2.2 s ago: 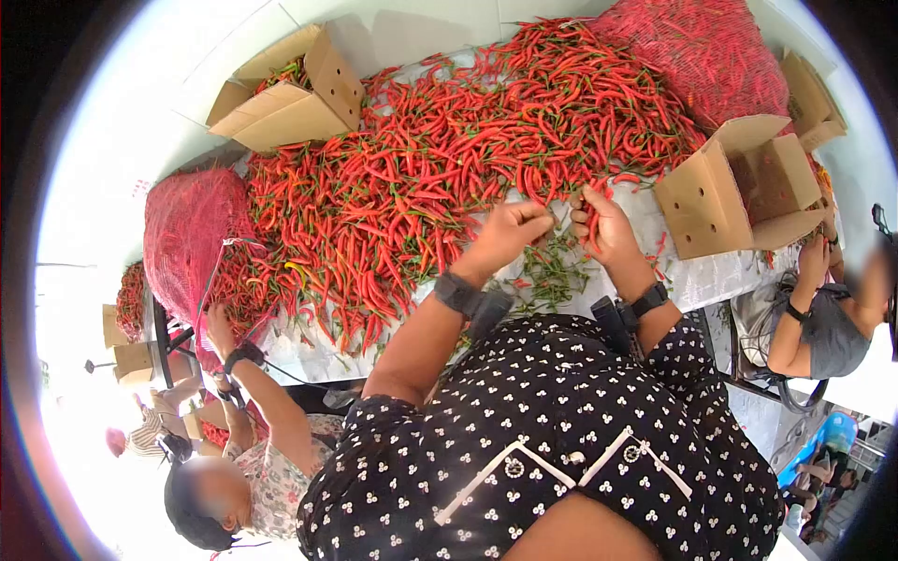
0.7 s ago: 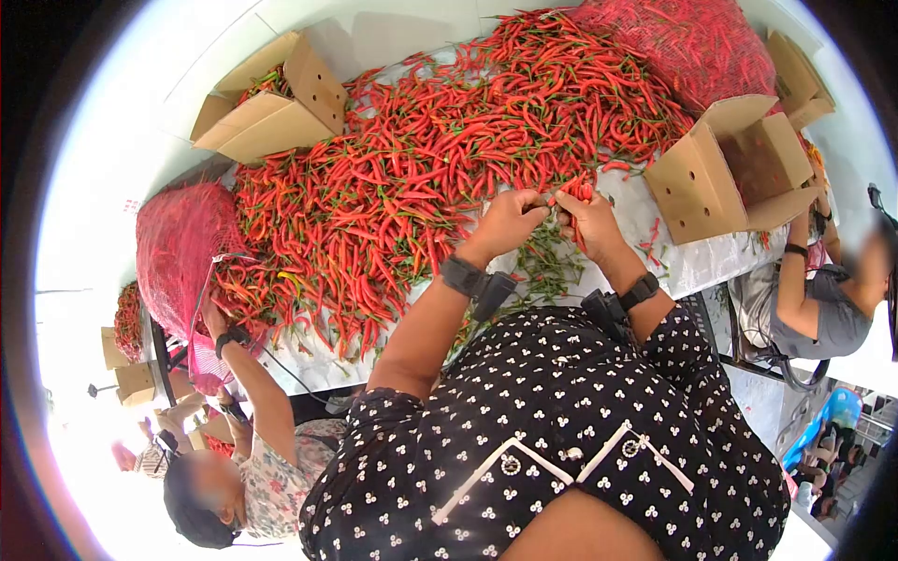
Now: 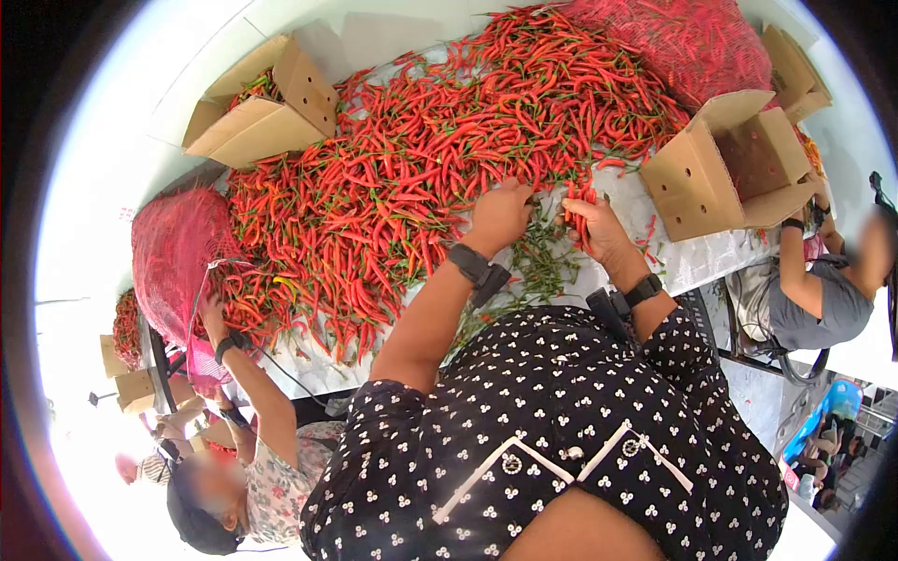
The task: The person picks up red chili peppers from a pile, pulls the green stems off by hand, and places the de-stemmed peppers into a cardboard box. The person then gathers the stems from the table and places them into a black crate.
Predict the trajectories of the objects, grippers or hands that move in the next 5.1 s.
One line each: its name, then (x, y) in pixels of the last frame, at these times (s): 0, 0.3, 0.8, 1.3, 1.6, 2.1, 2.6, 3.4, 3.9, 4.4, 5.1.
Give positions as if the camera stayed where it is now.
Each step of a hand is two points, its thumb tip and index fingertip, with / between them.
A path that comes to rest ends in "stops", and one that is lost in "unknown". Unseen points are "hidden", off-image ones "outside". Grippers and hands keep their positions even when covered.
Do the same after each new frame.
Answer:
left hand: (528, 207)/(526, 196) (539, 193)/(528, 195) (544, 192)/(540, 201) (520, 209)/(525, 198) (529, 206)/(537, 194) (544, 198)/(537, 200) (535, 188)/(533, 201) (503, 204)/(490, 201) (539, 236)/(531, 230) (526, 218)/(526, 226) (490, 203)/(481, 197)
right hand: (567, 197)/(565, 196) (554, 198)/(554, 195) (554, 209)/(554, 197) (585, 196)/(579, 195) (573, 208)/(573, 206) (553, 207)/(549, 202) (550, 230)/(549, 223) (650, 150)/(653, 141) (542, 220)/(540, 217) (536, 233)/(534, 230) (552, 219)/(547, 217)

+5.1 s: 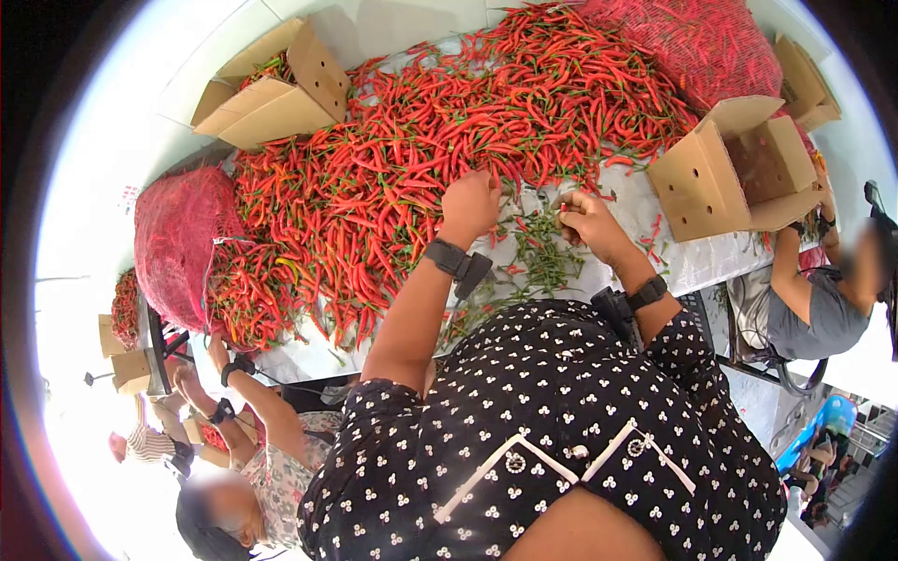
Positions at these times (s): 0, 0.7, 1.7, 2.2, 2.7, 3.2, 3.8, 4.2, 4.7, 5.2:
bunch of red chili peppers: hidden (563, 202) (566, 219) (569, 215) (572, 205) (566, 208) (579, 219) (564, 206) (564, 200) (578, 212)
left hand: (498, 193)/(489, 187) (537, 224)/(533, 220) (541, 230)/(534, 228) (515, 221)/(519, 205) (521, 211)/(515, 203) (544, 226)/(536, 224) (485, 190)/(478, 181) (525, 209)/(520, 200) (535, 216)/(533, 202) (482, 213)/(475, 211)
right hand: (559, 211)/(555, 209) (549, 201)/(552, 206) (557, 203)/(556, 210) (555, 209)/(555, 213) (557, 196)/(556, 196) (554, 193)/(553, 203) (568, 194)/(569, 206) (546, 208)/(549, 210) (546, 204)/(548, 201) (572, 187)/(567, 196)

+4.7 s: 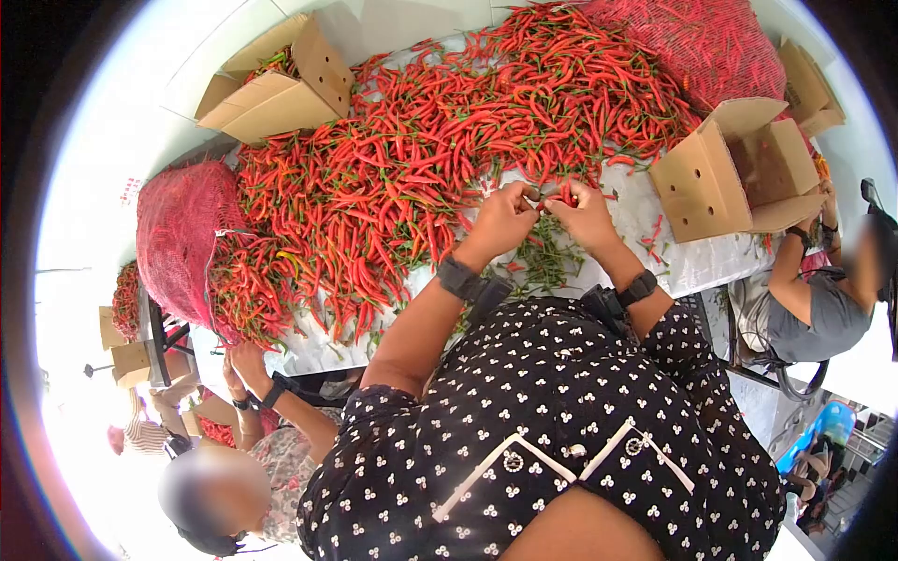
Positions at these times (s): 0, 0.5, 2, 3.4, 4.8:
bunch of red chili peppers: (564, 198) (579, 210) (570, 221) (552, 199) (559, 200)
left hand: (535, 213)/(534, 200) (482, 210)/(476, 207) (470, 235)/(472, 227) (505, 198)/(499, 206) (515, 214)/(513, 223)
right hand: (547, 202)/(548, 198) (573, 185)/(568, 194) (558, 204)/(554, 211) (533, 208)/(538, 206) (533, 209)/(539, 213)

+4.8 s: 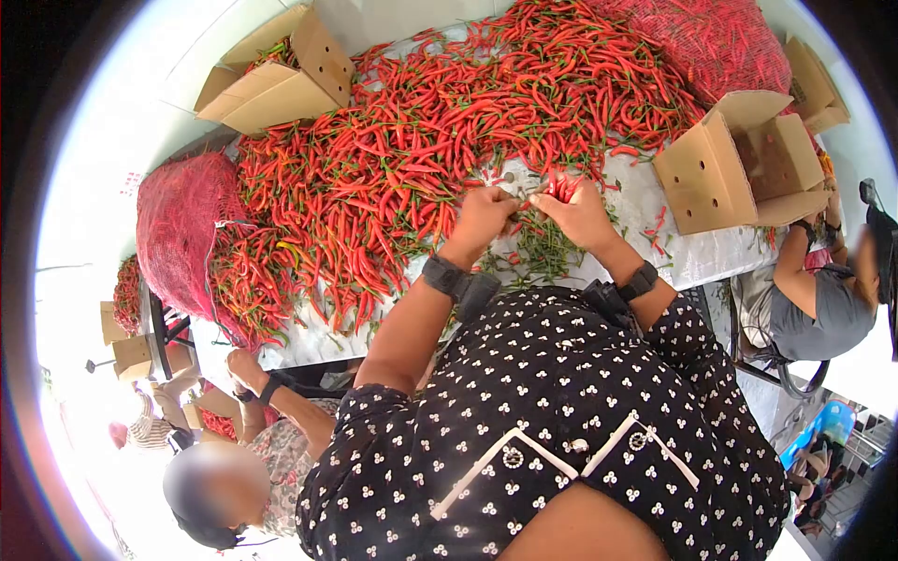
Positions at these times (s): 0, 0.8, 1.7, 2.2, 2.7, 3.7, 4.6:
bunch of red chili peppers: (561, 189) (568, 202) (569, 205) (550, 202) (568, 193) (713, 269) hidden
left hand: (517, 203)/(515, 212) (519, 195)/(518, 188) (484, 231)/(471, 226) (522, 217)/(507, 206) (527, 226)/(523, 219) (503, 235)/(499, 229) (498, 231)/(492, 234)
right hand: (536, 198)/(541, 202) (546, 200)/(546, 198) (557, 196)/(551, 193) (532, 204)/(529, 200) (551, 186)/(549, 183) (699, 270)/(700, 267) (740, 257)/(746, 244)

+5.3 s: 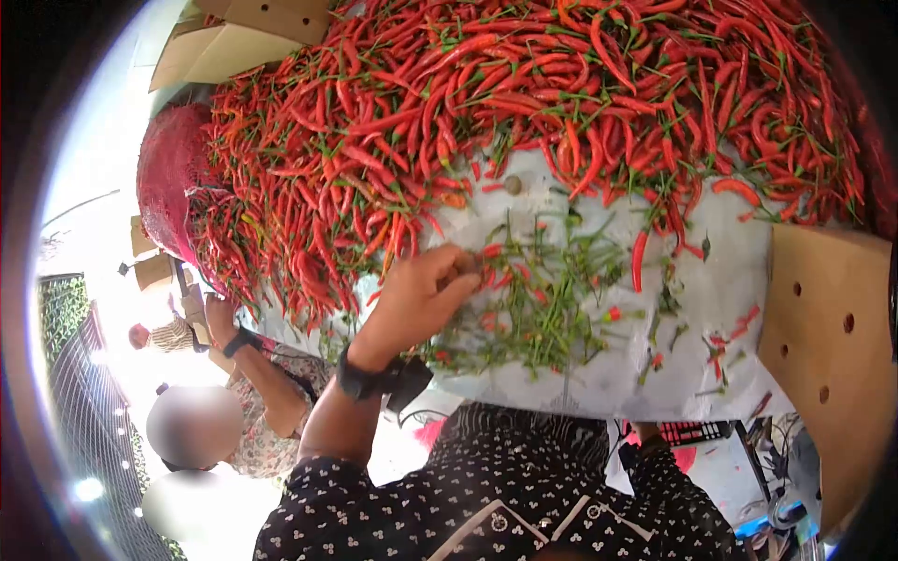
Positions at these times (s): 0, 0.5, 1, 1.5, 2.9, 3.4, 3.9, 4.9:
left hand: (472, 279)/(466, 273) (464, 290)/(462, 279) (463, 288)/(463, 276) (466, 311)/(466, 285) (603, 259)/(599, 262) (612, 323)/(617, 320) (608, 325)/(594, 329) (599, 347)/(596, 352)
right hand: (617, 404)/(624, 398) (603, 416)/(611, 411) (598, 408)/(607, 403) (626, 360)/(634, 350) (797, 542)/(801, 530) (622, 330)/(625, 294) outside/(804, 554) (635, 445)/(662, 403)

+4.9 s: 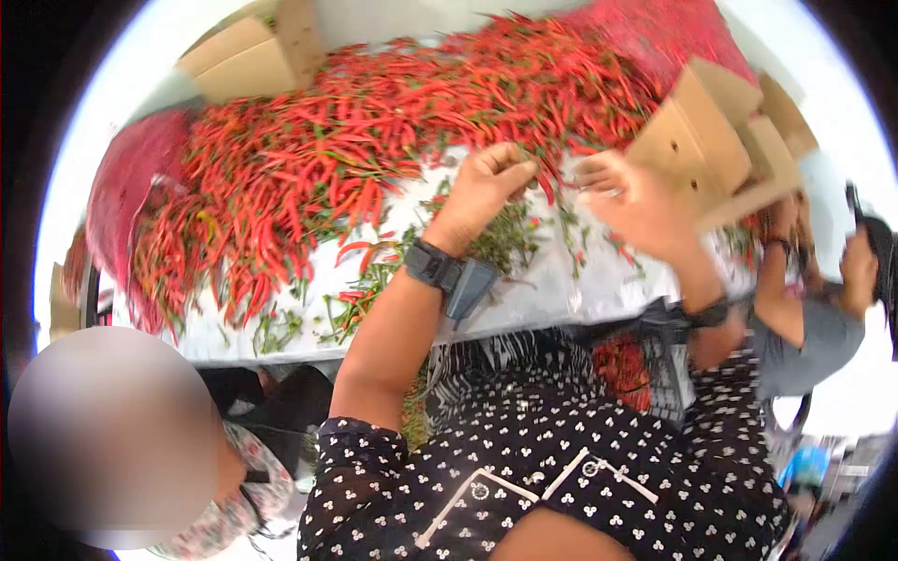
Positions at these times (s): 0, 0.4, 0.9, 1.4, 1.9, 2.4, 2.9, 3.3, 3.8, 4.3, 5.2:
pile of green chili stems: (502, 241) (502, 241) (502, 244) (477, 290) stops
left hand: (533, 166)/(532, 176) (500, 153)/(505, 163) (515, 197)/(511, 189) (490, 150)/(475, 150) (533, 162)/(518, 157) (528, 137)/(525, 139) (527, 136)/(521, 147) (520, 127)/(519, 148) (528, 151)/(524, 148) (518, 135)/(514, 135) (526, 143)/(519, 138)
right hand: (586, 199)/(581, 169) (511, 169)/(507, 168) (553, 143)/(540, 141) (552, 143)/(549, 145) (539, 143)/(533, 141) (534, 151)/(524, 153) (537, 150)/(523, 151) (535, 153)/(521, 154) (536, 154)/(531, 156) (546, 144)/(539, 147) (541, 146)/(541, 148)

